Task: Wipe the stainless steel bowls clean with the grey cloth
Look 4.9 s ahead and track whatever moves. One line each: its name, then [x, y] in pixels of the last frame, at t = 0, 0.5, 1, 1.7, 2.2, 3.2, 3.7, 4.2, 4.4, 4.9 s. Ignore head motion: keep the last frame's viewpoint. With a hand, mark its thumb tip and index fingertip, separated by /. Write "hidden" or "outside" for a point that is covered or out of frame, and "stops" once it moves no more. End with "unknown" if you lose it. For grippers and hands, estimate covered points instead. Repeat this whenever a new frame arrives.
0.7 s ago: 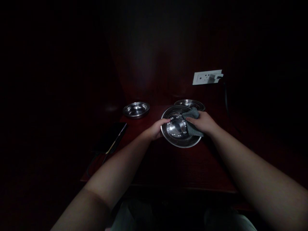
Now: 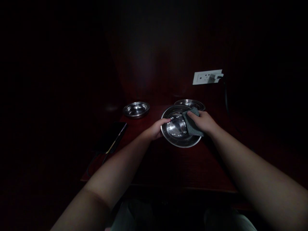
large stainless steel bowl: [181, 126] [182, 126] [182, 126] [182, 126] [181, 126] [183, 118] [181, 119] [182, 121] [183, 125] [179, 127]
left hand: [171, 120]/[177, 121] [171, 119]/[176, 121] [171, 120]/[176, 121] [170, 119]/[176, 121] [171, 119]/[177, 121] [166, 115]/[176, 118] [174, 124]/[177, 123] [177, 127]/[179, 124] [172, 137]/[172, 131] unknown
right hand: [188, 113]/[188, 117] [191, 109]/[189, 116] [187, 115]/[188, 117] [192, 108]/[189, 116] [188, 117]/[188, 116] [194, 110]/[194, 111] [191, 112]/[191, 113] [189, 118]/[190, 118] [188, 118]/[188, 119] [185, 119]/[184, 120]

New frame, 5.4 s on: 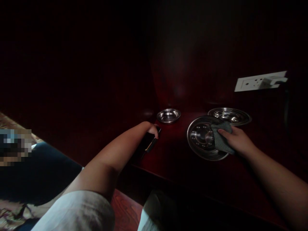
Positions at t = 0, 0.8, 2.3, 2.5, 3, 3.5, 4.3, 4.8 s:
smartphone: [151, 139] [152, 138] [153, 138] [153, 138] [153, 138] [153, 138] [155, 132] [156, 128]
left hand: [159, 133]/[162, 127] [151, 134]/[154, 136] [154, 140]/[154, 136] [154, 139]/[154, 136] [155, 142]/[153, 136] [153, 138]/[153, 136] [161, 142]/[152, 126] [164, 136]/[157, 120]

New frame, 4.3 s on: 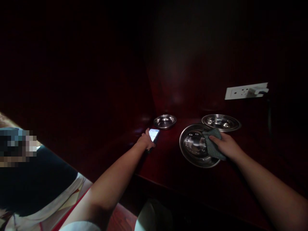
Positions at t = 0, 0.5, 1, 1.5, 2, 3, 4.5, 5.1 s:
large stainless steel bowl: [201, 146] [199, 147] [203, 139] [202, 137] [202, 136] [206, 135] [204, 138] [206, 139]
grey cloth: [213, 143] [213, 145] [217, 143] [216, 142] [216, 141] [219, 139] stops
left hand: [156, 148]/[149, 132] [160, 142]/[154, 125] [189, 133]/[190, 128] [193, 136]/[189, 127] [191, 139]/[192, 131] [197, 139]/[192, 124] [192, 141]/[194, 131] [193, 141]/[197, 134]
right hand: [209, 137]/[208, 136] [209, 136]/[207, 136] [215, 135]/[213, 135] [213, 135]/[212, 134] [213, 137]/[213, 133] [213, 136]/[214, 131] [215, 138]/[214, 133] [216, 136]/[216, 133]

